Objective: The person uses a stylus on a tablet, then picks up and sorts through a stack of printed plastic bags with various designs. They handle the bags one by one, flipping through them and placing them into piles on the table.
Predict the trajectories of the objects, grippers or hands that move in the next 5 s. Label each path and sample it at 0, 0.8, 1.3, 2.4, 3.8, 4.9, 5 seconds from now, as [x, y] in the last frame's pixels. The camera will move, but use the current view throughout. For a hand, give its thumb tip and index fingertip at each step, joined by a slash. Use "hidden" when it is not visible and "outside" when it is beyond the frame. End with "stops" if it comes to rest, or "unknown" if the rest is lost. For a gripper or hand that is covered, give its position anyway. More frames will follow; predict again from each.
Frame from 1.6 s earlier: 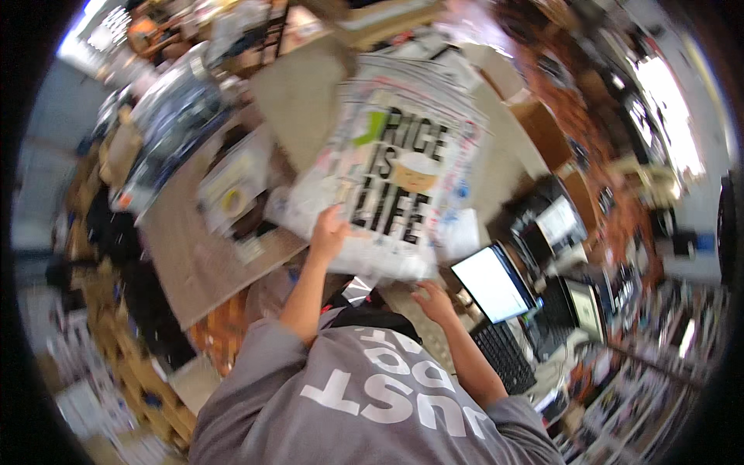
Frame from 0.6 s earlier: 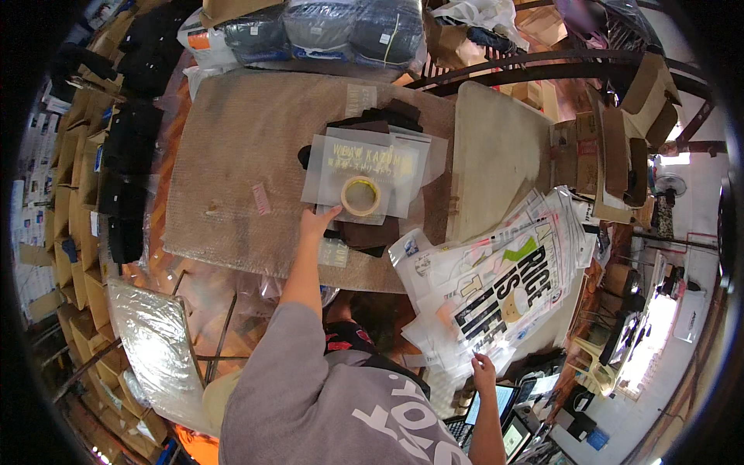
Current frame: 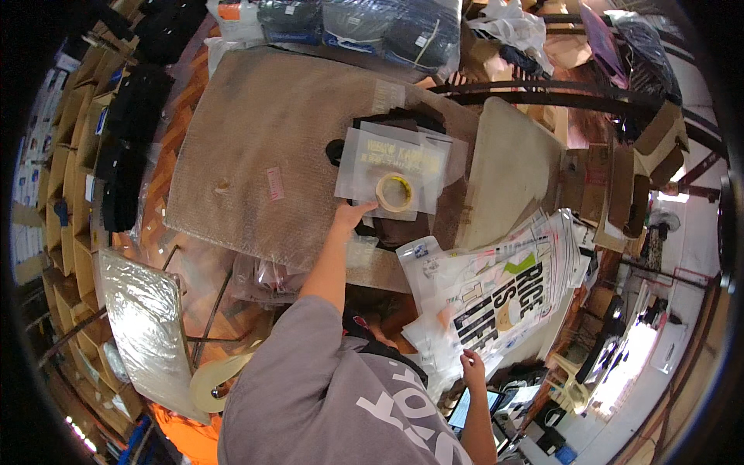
bundle of dark garments, film sheets and tape roll: [395, 180] [401, 170] [307, 126] [255, 131] stops
small pink label: [276, 183] [276, 183] hidden hidden [346, 214] [437, 35] [438, 35]
left hand: [375, 205]/[355, 201] [384, 193]/[371, 185] [287, 145]/[287, 148] [297, 212]/[283, 196] [336, 222]/[331, 218] [432, 25]/[432, 30] [432, 24]/[433, 29]
right hand: [462, 357]/[465, 351] [466, 360]/[468, 354] [461, 356]/[463, 350] [459, 347]/[461, 341] [487, 243]/[489, 236] [489, 189]/[504, 185] [489, 189]/[504, 185]

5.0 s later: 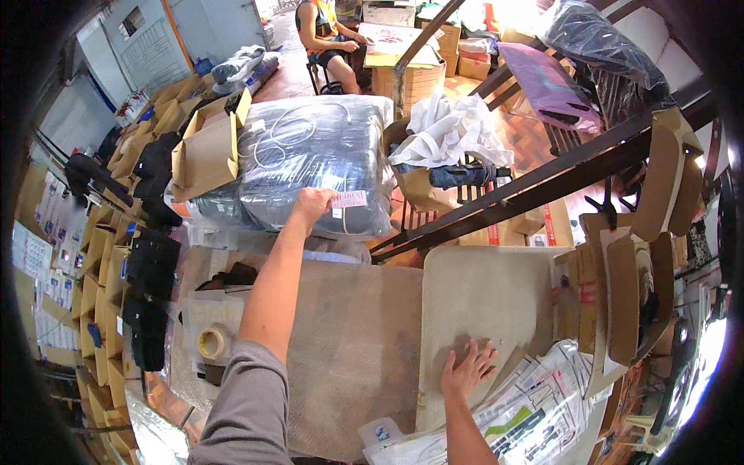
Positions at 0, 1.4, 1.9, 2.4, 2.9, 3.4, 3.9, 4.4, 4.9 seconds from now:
RICE IS LIFE printed sheet: [535, 445] [501, 456] [496, 446] [495, 448] [332, 379] [340, 394] [340, 394] [340, 394] hidden
small pink label: [349, 199] [349, 464] hidden hidden hidden hidden hidden hidden hidden
green ANAK NG TOKWA printed sheet: [511, 428] [511, 428] [511, 428] [511, 428] [511, 428] [507, 437] [502, 432] [474, 421] [350, 363]
left hand: [331, 194]/[337, 198] [343, 462]/[345, 459] outside/[457, 448] [445, 452]/[452, 444] [286, 389]/[282, 380] [437, 446]/[440, 431] [434, 437]/[439, 431] [402, 416]/[402, 410] [276, 385]/[273, 379]
right hand: [456, 355]/[476, 343] outside outside outside outside outside outside outside outside

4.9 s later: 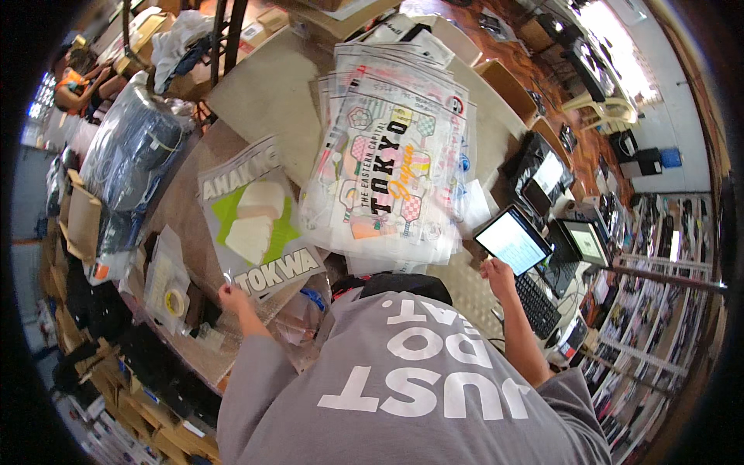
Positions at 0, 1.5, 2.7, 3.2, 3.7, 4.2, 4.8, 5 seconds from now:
TOKYO Japan printed sheet: [385, 166] [362, 157] [270, 110] [265, 99] stops
sheet printed with nine colorful paddles: [409, 180] [409, 180] [409, 180] [393, 156] [399, 158] [399, 162] [253, 225] [252, 231]
left hand: [232, 285]/[228, 284] [313, 185]/[312, 184] [294, 161]/[281, 148] [346, 173]/[328, 155] [359, 196]/[349, 179] [347, 188]/[339, 177] [248, 264]/[238, 263] [251, 266]/[235, 268]
right hand: [487, 263]/[485, 272] [474, 301]/[472, 309] [472, 303]/[471, 310] [468, 311]/[467, 317] [472, 310]/[470, 316] [476, 301]/[477, 312] [477, 288]/[477, 290] [470, 284]/[471, 287]

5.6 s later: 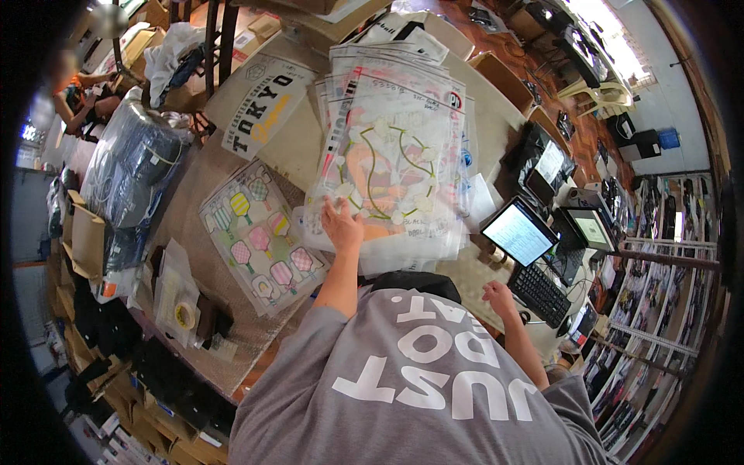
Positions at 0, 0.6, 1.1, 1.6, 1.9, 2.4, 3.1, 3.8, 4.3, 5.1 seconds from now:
sheet with green floral ball outline: [389, 169] [395, 161] [300, 191] [260, 240] [263, 236] [263, 236] [263, 236] hidden hidden hidden
sheet with white flower print: hidden hidden [392, 175] [392, 175] [392, 175] [399, 175] [387, 157] [264, 236] [254, 244] [254, 244]
DINK superheroine printed sheet: [377, 192] [377, 192] [377, 192] [377, 192] [377, 192] [377, 192] [377, 192] [377, 192] [377, 192] [341, 174]
left hand: [357, 216]/[342, 199] [365, 200]/[357, 183] [259, 245]/[249, 230] [271, 292]/[260, 286] [273, 286]/[259, 283] [360, 212]/[344, 200] [326, 218]/[324, 208] [251, 305]/[247, 301] [325, 232]/[316, 222] [301, 232]/[290, 218]
right hand: [486, 286]/[486, 290] [488, 282]/[488, 285] [481, 278]/[482, 282] [478, 262]/[479, 265] [475, 269]/[477, 273] [483, 289]/[482, 292] [483, 281]/[483, 286] [475, 278]/[476, 282] [479, 277]/[479, 280] [483, 282]/[484, 286]

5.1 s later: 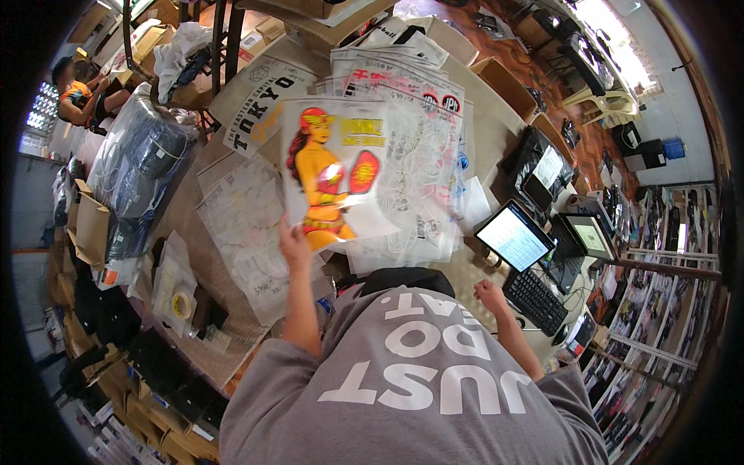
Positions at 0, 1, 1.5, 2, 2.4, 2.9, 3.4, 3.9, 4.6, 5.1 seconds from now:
DINK superheroine printed sheet: [335, 172] [259, 239] stops
sheet with white Babe line drawing: [403, 178] [403, 178] [401, 171] [371, 173] [255, 228] stops
long narrow film strip with white figure: hidden hidden hidden hidden hidden [377, 156] [377, 156] [432, 207] [437, 213] [510, 248]
left hand: [296, 228]/[286, 214] [313, 219]/[306, 212] [362, 198]/[350, 188] [312, 196]/[309, 185] [236, 280]/[230, 276] [268, 254]/[257, 249] [336, 205]/[328, 193] [426, 247]/[424, 241] [387, 202]/[385, 196] [352, 208]/[337, 188]
right hand: [476, 286]/[477, 290] [482, 275]/[483, 279] [489, 290]/[489, 294] [478, 277]/[479, 281] [479, 275]/[480, 280] [476, 271]/[477, 276] [481, 285]/[482, 288] [473, 259]/[464, 264] [471, 252]/[470, 245] [533, 281]/[536, 278]

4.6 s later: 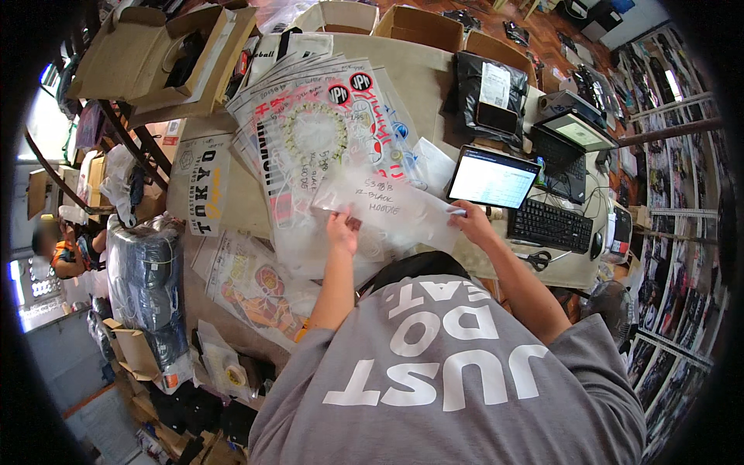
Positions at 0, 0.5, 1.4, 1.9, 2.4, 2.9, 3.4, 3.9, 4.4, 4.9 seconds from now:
long narrow film strip with white figure: [385, 206] [485, 198] [557, 213] [612, 226] [612, 226] [567, 220] [557, 214] [553, 221] stops
small film strip with handwriting: [309, 177] [309, 177] [389, 201] [459, 187] [584, 197] [568, 198] [566, 197] [559, 207] stops
left hand: [347, 210]/[344, 205] [322, 230]/[299, 220] [361, 236]/[367, 234] [436, 241]/[420, 225] [355, 248]/[342, 236] [347, 256]/[331, 246] [343, 253]/[313, 256] [359, 234]/[322, 240] [355, 228]/[339, 221] [331, 205]/[314, 191]
right hand: [451, 217]/[447, 210] [533, 214]/[535, 209] [555, 255]/[560, 257] [443, 206]/[446, 191] [571, 224]/[577, 214] [564, 224]/[573, 216] [560, 238]/[566, 228] [565, 238]/[574, 229] [575, 247]/[582, 242] [561, 223]/[567, 214]

